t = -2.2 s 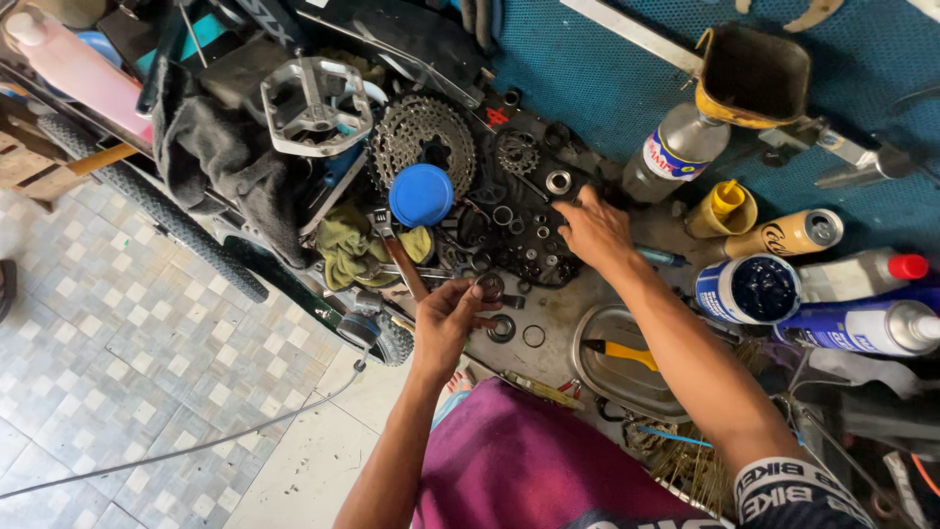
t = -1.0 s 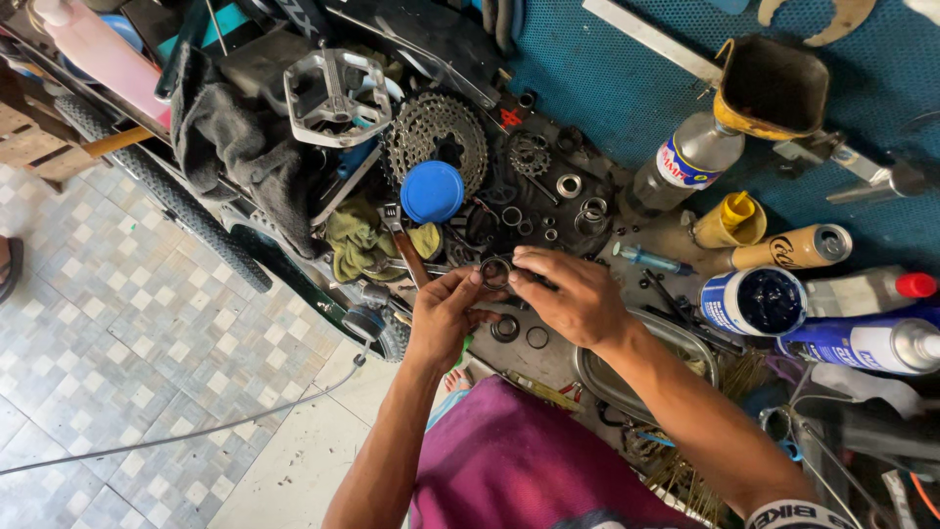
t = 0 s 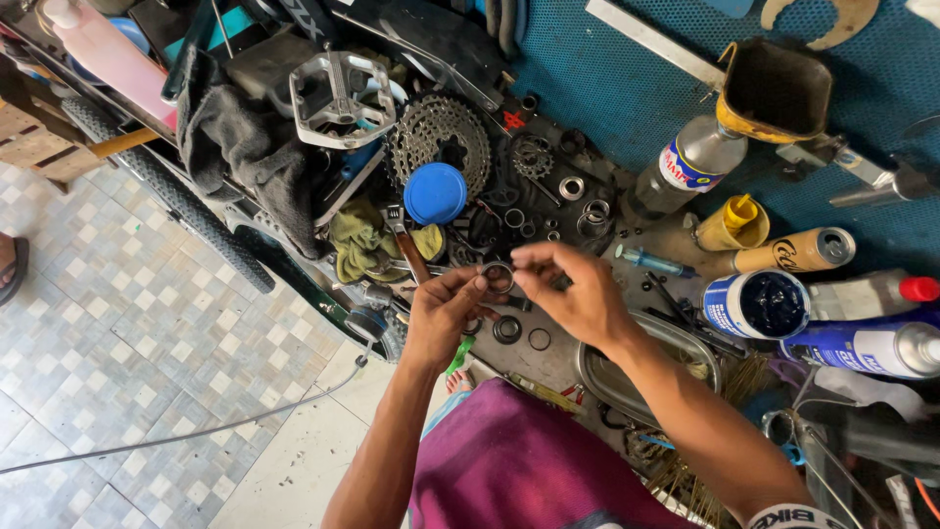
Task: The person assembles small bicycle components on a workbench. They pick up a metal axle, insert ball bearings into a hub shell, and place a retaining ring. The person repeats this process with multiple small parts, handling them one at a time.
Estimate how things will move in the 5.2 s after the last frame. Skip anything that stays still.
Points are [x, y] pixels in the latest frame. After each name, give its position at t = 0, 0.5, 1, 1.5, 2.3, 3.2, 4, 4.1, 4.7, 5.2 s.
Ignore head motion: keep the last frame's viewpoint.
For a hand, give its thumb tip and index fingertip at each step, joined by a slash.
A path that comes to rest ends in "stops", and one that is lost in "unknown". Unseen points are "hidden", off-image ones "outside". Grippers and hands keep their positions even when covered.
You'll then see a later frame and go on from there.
dark metal bearing ring: [498, 278] [498, 288] [506, 272] [512, 269] [527, 282] [530, 302] hidden hidden hidden hidden
shiny silver bearing ring: hidden hidden [506, 270] [512, 268] [529, 280] [535, 302] [555, 300] [554, 302] [559, 305] [555, 293]
left hand: [481, 277]/[496, 271] [489, 281]/[493, 289] [504, 290]/[507, 282] [509, 286]/[510, 293] [521, 298]/[513, 310] [508, 294]/[525, 320] [465, 273]/[473, 263] [465, 270]/[471, 258] [554, 330]/[558, 306] [553, 306]/[554, 287]
right hand: [519, 282]/[516, 262] [510, 277]/[511, 278] [525, 273]/[521, 282] [533, 274]/[527, 279] [539, 306]/[541, 291] [564, 295]/[549, 310] [556, 342]/[548, 270] [555, 345]/[547, 272] [569, 343]/[545, 279] [563, 326]/[539, 270]

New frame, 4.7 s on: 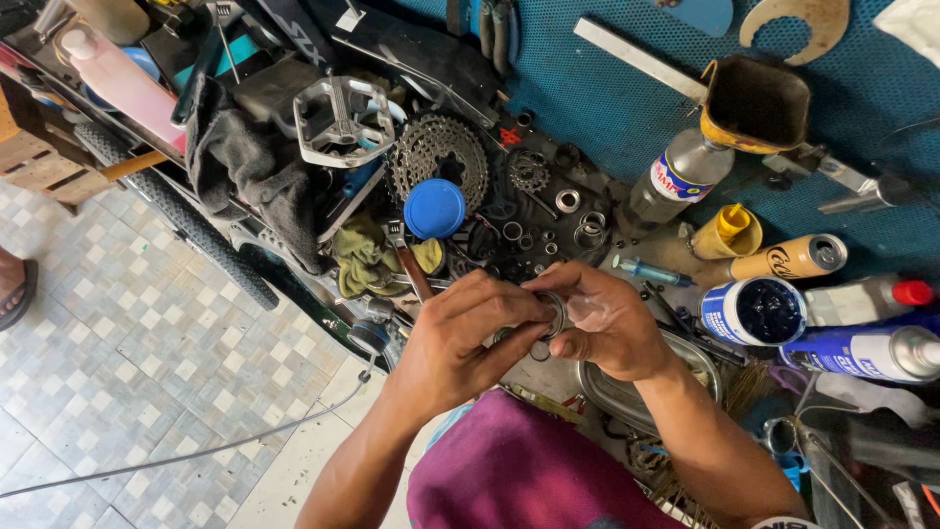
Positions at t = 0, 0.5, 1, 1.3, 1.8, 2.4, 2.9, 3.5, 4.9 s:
shiny silver bearing ring: [548, 313] [544, 301] [529, 308] [527, 322] [524, 334] [563, 229] [540, 210] hidden [529, 205]
dirty yellow-green rag: [369, 257] [369, 257] [369, 257] [369, 257] [369, 257] [369, 257] [369, 257] [358, 244] [379, 224]
left hand: [542, 337]/[545, 314] [542, 313]/[542, 295] [522, 314]/[523, 312] [524, 333]/[526, 329] [518, 337]/[523, 332] [477, 316]/[478, 300] [467, 332]/[470, 322] [388, 258]/[370, 234] [364, 251]/[360, 223]
right hand: [558, 350]/[535, 287] [553, 333]/[528, 279] [527, 339]/[524, 303] [535, 324]/[518, 340] [517, 358]/[521, 334] [551, 250]/[564, 215] [539, 219]/[534, 195] [510, 227]/[509, 196] [389, 205]/[386, 226]

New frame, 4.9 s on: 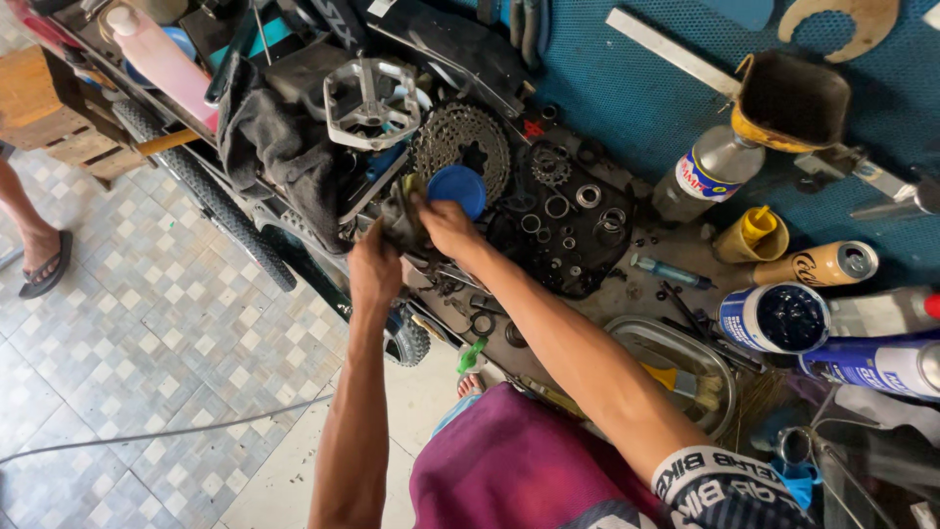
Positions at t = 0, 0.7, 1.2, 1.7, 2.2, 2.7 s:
dirty yellow-green rag: [402, 215] [394, 207] [429, 226] [406, 226] [406, 219] hidden
left hand: [385, 241]/[383, 213] [383, 209]/[376, 229] [440, 235]/[437, 229] [354, 197]/[403, 189] [378, 213]/[397, 191] [342, 274]/[354, 250]
right hand: [412, 197]/[408, 218] [449, 280]/[457, 250] [435, 233]/[421, 198] [427, 225]/[415, 206] [419, 196]/[425, 188] [391, 212]/[381, 172]

